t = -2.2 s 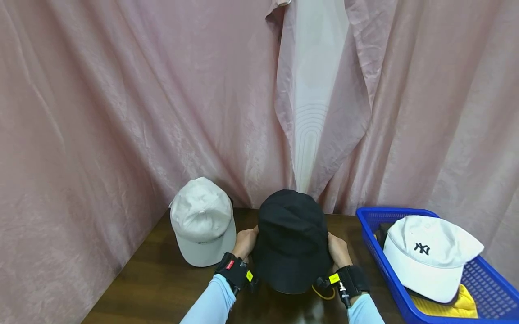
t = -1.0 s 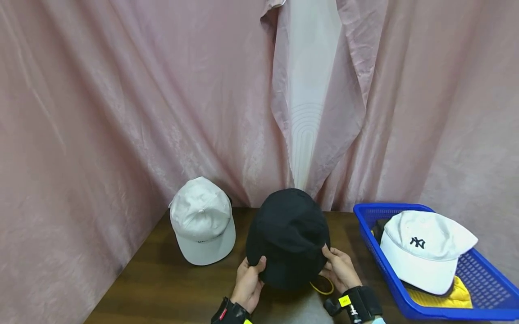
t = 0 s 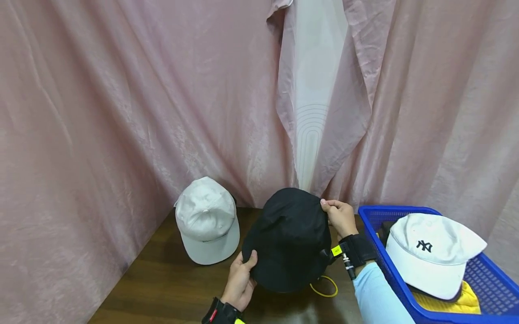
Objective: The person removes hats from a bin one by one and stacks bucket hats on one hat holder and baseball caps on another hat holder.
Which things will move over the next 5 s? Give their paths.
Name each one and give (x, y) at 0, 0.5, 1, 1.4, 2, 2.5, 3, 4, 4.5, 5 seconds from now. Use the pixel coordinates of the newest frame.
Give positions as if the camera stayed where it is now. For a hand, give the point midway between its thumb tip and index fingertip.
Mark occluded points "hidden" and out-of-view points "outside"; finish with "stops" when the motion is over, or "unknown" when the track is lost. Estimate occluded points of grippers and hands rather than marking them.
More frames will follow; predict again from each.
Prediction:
left hand: (256, 245) (257, 218) (256, 231) (258, 258) (291, 287) (306, 290) (324, 294) (363, 288) (369, 281) (380, 286)
right hand: (317, 202) (317, 209) (315, 214) (323, 233) (348, 242) (378, 246) (406, 254) (440, 256) (450, 258) (458, 260)

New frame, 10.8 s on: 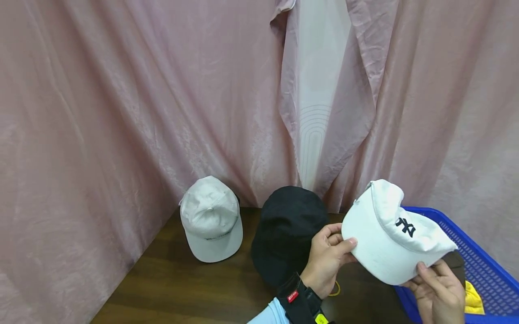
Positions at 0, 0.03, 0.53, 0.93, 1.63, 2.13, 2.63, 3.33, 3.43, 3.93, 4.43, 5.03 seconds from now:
white NY baseball cap: (392, 233) (391, 233) (375, 227) (361, 220) (332, 212) (313, 204) (291, 201) (269, 220) (266, 221) (248, 223) (235, 230) (220, 231)
left hand: (350, 233) (349, 233) (334, 226) (319, 220) (292, 213) (273, 209) (251, 211) (228, 208) (222, 205) (214, 202) (202, 201) (188, 206)
right hand: (416, 258) (415, 257) (397, 247) (381, 241) (356, 228) (337, 219) (317, 210) (288, 205) (284, 208) (265, 220) (253, 214) (249, 206)

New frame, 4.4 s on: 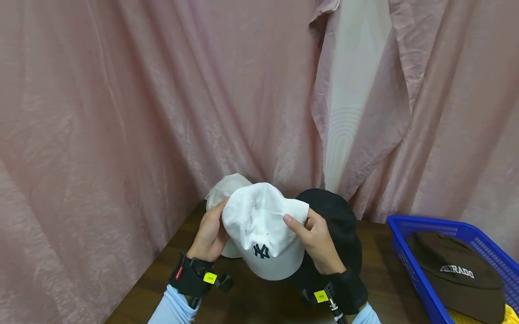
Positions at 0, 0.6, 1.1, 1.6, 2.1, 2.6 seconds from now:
white NY baseball cap: (264, 229) (249, 228) (240, 227) (236, 221) (235, 217) (235, 213)
left hand: (232, 198) (218, 201) (211, 204) (209, 198) (210, 192) (211, 185)
right hand: (283, 214) (278, 206) (267, 204) (260, 199) stops

